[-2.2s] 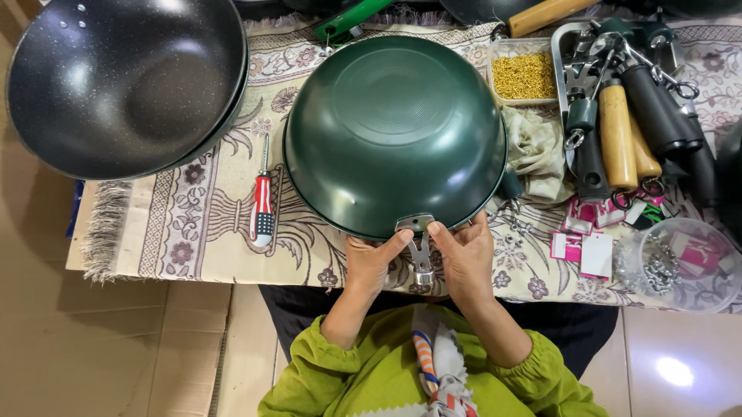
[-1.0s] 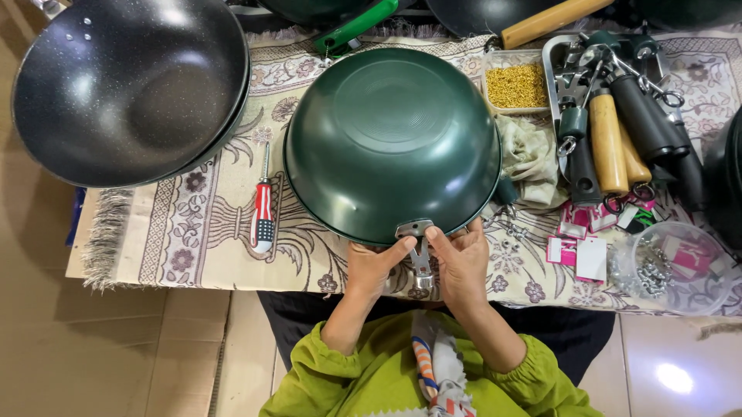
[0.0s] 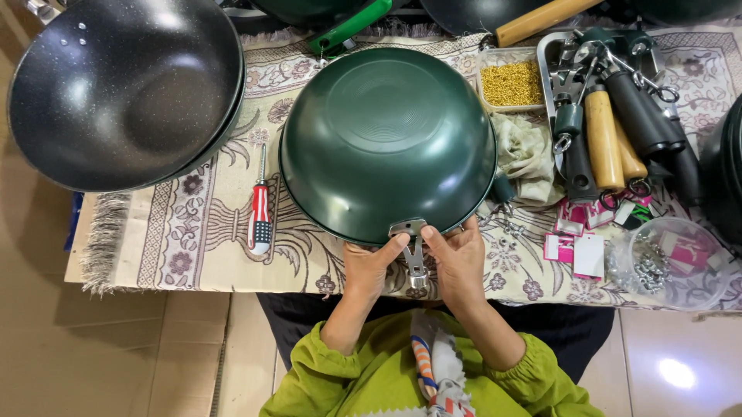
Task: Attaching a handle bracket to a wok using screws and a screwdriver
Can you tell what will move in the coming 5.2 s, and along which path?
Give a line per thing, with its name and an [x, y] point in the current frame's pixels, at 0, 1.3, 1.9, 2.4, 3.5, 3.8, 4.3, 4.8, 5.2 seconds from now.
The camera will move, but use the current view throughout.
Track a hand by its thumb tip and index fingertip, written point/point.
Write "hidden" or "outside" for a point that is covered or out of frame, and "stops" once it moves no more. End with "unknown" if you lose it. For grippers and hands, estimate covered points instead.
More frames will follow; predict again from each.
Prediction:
metal handle bracket: [413, 248] [406, 245] [397, 237] [400, 238] [405, 240] stops
left hand: [413, 235]/[391, 209] [403, 233]/[379, 207] [393, 220]/[365, 190] [399, 223]/[366, 186] [404, 225]/[371, 189] stops
right hand: [425, 228]/[447, 202] [521, 227]/[523, 224] [419, 222]/[423, 211] [404, 218]/[411, 190] [411, 218]/[410, 199] [413, 222]/[411, 199] [430, 230]/[425, 219] [430, 232]/[428, 224] [438, 239]/[435, 228]

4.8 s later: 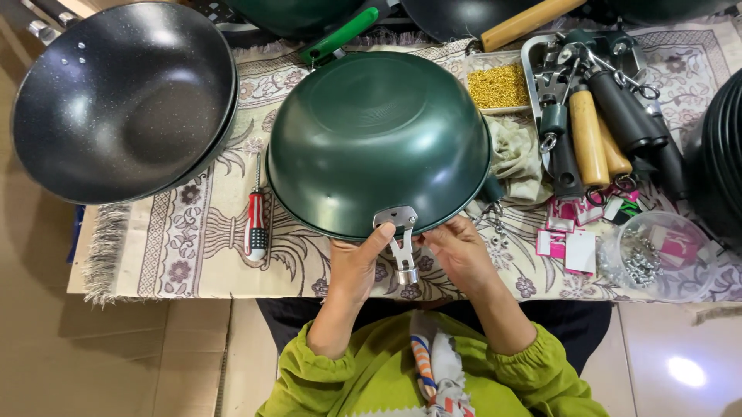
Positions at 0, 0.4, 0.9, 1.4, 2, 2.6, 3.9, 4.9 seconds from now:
right hand: [425, 232]/[424, 224] [433, 238]/[430, 227] [502, 243]/[510, 239] [502, 245]/[508, 245] [415, 220]/[410, 218] stops

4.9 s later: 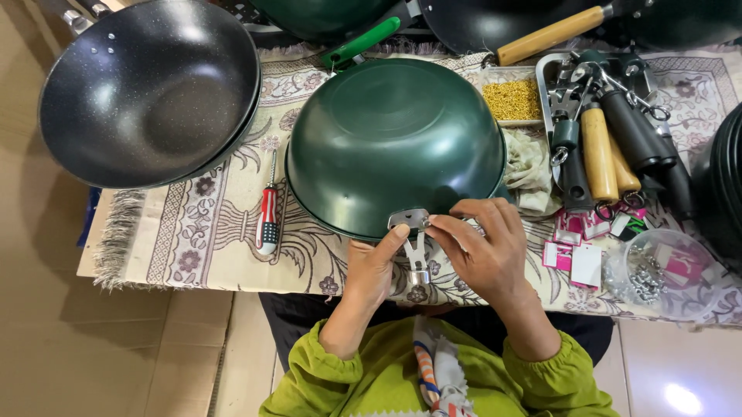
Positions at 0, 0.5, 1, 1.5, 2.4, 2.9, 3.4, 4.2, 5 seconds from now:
left hand: [412, 225]/[390, 195] [413, 225]/[391, 195] [411, 229]/[392, 202] [417, 230]/[400, 204] [399, 231]/[392, 213] [401, 225]/[394, 210] [400, 227]/[397, 215] [405, 219]/[392, 197] [408, 218]/[388, 196]
right hand: [431, 223]/[430, 220] [434, 222]/[429, 219] [433, 269]/[437, 237] [415, 281]/[414, 262] [513, 236]/[511, 234] [517, 237]/[514, 232] [497, 249]/[501, 241] [408, 225]/[411, 198] [439, 295]/[438, 267]

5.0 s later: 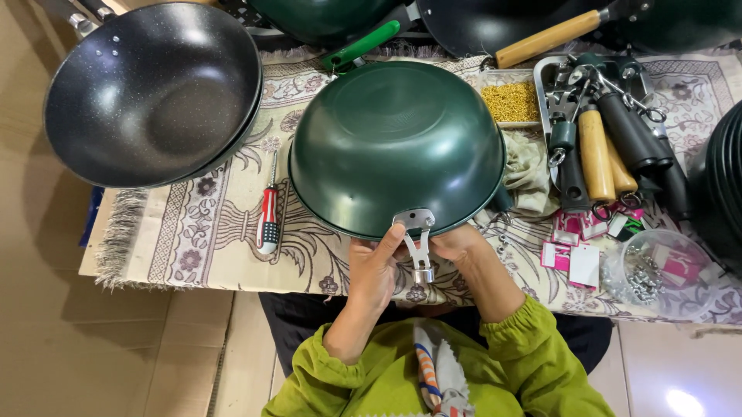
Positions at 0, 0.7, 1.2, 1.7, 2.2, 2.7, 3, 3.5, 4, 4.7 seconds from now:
metal handle bracket: [419, 242] [423, 245] [419, 245] [421, 245] [430, 246] [426, 244] [412, 239] [381, 237] [382, 239] [427, 247]
small silver nut: [429, 220] [434, 224] [432, 224] [433, 224] [442, 224] [439, 221] [427, 217] [397, 214] [399, 216] [439, 223]
left hand: [405, 223]/[386, 201] [414, 230]/[392, 206] [406, 231]/[389, 209] [399, 231]/[395, 216] [407, 230]/[396, 212] [403, 225]/[390, 210] [386, 224]/[374, 210] [358, 222]/[351, 210] [361, 221]/[354, 208] [400, 230]/[388, 214]
right hand: [437, 299]/[436, 272] [410, 232]/[405, 204] [414, 236]/[407, 207] [439, 240]/[423, 228] [450, 233]/[432, 217] [470, 239]/[464, 236] [523, 226]/[520, 219] [522, 245]/[523, 238] [509, 246]/[516, 241] [505, 246]/[509, 245]

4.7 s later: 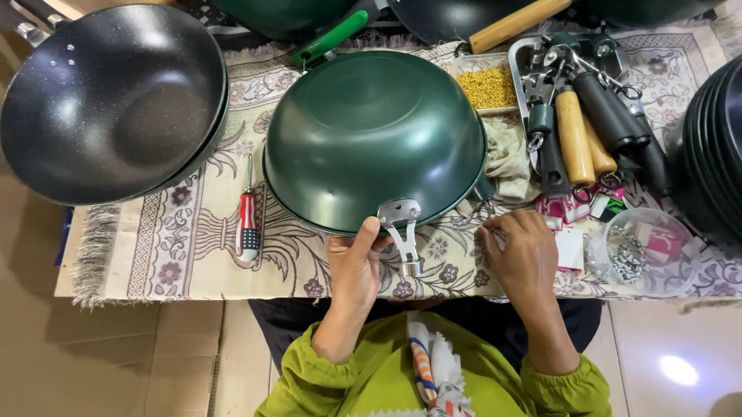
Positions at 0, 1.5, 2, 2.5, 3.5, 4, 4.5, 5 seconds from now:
metal handle bracket: [405, 234] [411, 249] stops
left hand: [376, 219]/[364, 204] [382, 225]/[372, 206] [390, 229]/[375, 209] [387, 227]/[374, 206] stops
right hand: [483, 227]/[487, 226] [382, 223]/[385, 223] [379, 222]/[385, 223] [388, 224]/[386, 228] [379, 227]/[382, 225] [376, 232]/[384, 227] [384, 226]/[391, 222] [378, 229]/[386, 227]

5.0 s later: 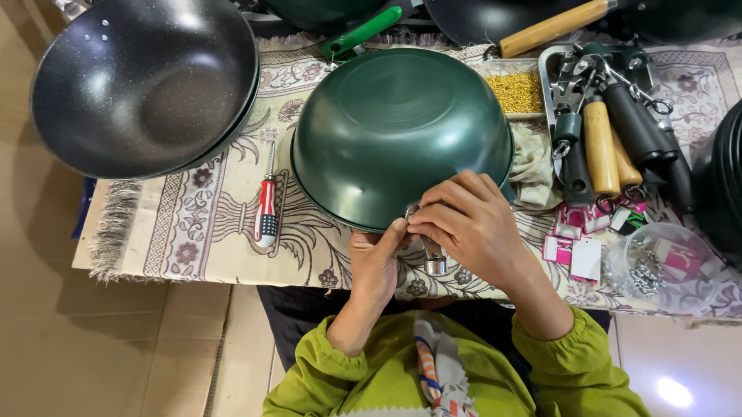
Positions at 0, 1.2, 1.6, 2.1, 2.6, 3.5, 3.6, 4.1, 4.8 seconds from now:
right hand: [406, 220]/[414, 219] [403, 220]/[407, 221] [402, 224]/[412, 219] [399, 228]/[411, 220] [395, 232]/[413, 220] [400, 234]/[411, 217] [403, 229]/[410, 220] [412, 226]/[420, 220] [433, 211]/[416, 219]

